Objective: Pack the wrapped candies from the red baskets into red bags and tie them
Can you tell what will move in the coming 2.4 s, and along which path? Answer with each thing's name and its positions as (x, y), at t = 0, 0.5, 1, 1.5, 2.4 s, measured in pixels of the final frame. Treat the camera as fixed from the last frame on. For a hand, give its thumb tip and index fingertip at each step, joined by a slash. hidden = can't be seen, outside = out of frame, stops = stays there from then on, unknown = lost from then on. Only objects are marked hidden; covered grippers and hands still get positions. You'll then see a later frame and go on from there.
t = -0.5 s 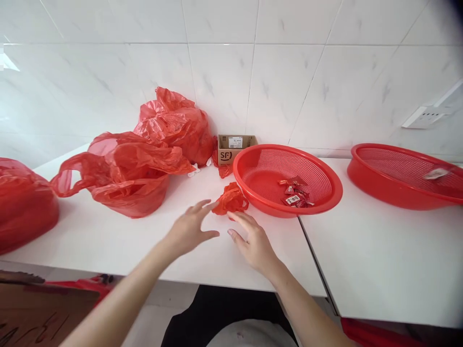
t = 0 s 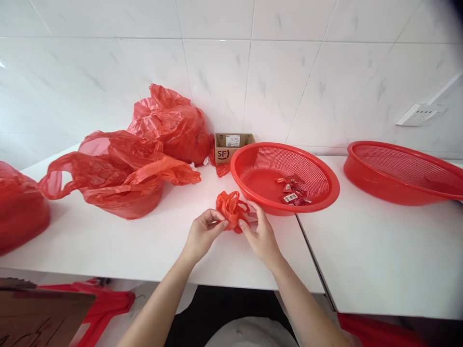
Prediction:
empty red plastic bag: (231, 210) (215, 221) (229, 236) (249, 251) (287, 243)
left hand: (228, 222)/(223, 224) (179, 235)/(166, 237) (223, 239)/(225, 237) (190, 218)/(198, 217) (215, 230)/(227, 220)
right hand: (241, 221)/(247, 202) (268, 216)/(266, 218) (265, 251)/(261, 255) (308, 253)/(299, 250) (298, 177)/(289, 163)

